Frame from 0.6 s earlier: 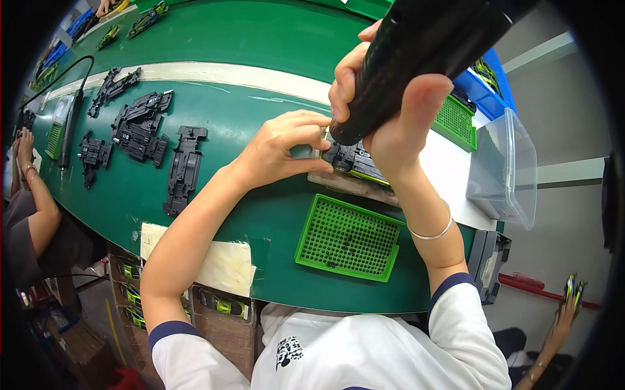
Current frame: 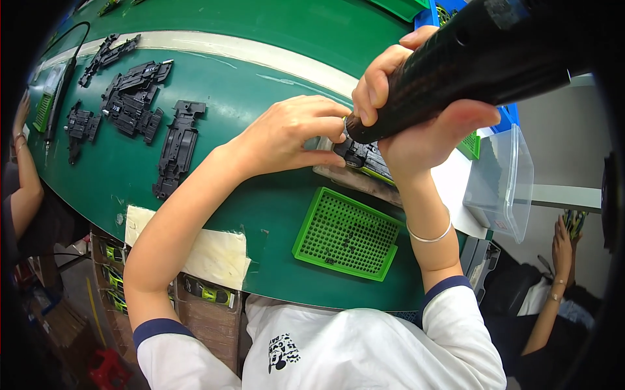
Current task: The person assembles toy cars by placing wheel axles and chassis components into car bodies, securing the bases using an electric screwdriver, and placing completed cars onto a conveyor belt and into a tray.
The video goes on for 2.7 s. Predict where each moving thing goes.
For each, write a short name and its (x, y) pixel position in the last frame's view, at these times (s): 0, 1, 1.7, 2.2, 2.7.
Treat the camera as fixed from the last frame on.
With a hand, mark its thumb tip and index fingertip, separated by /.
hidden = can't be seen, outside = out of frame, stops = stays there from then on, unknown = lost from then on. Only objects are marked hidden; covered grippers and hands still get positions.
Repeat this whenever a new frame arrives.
black electric screwdriver: (459, 68) (467, 201) (553, 196) (538, 160) (516, 141)
left hand: (335, 162)/(332, 140) (329, 153)/(329, 131) (370, 183)/(406, 141) (369, 184)/(404, 145) (364, 183)/(386, 141)
right hand: (505, 133)/(387, 40) (484, 288)/(402, 171) (554, 260)/(541, 155) (530, 214)/(484, 150) (530, 199)/(472, 126)

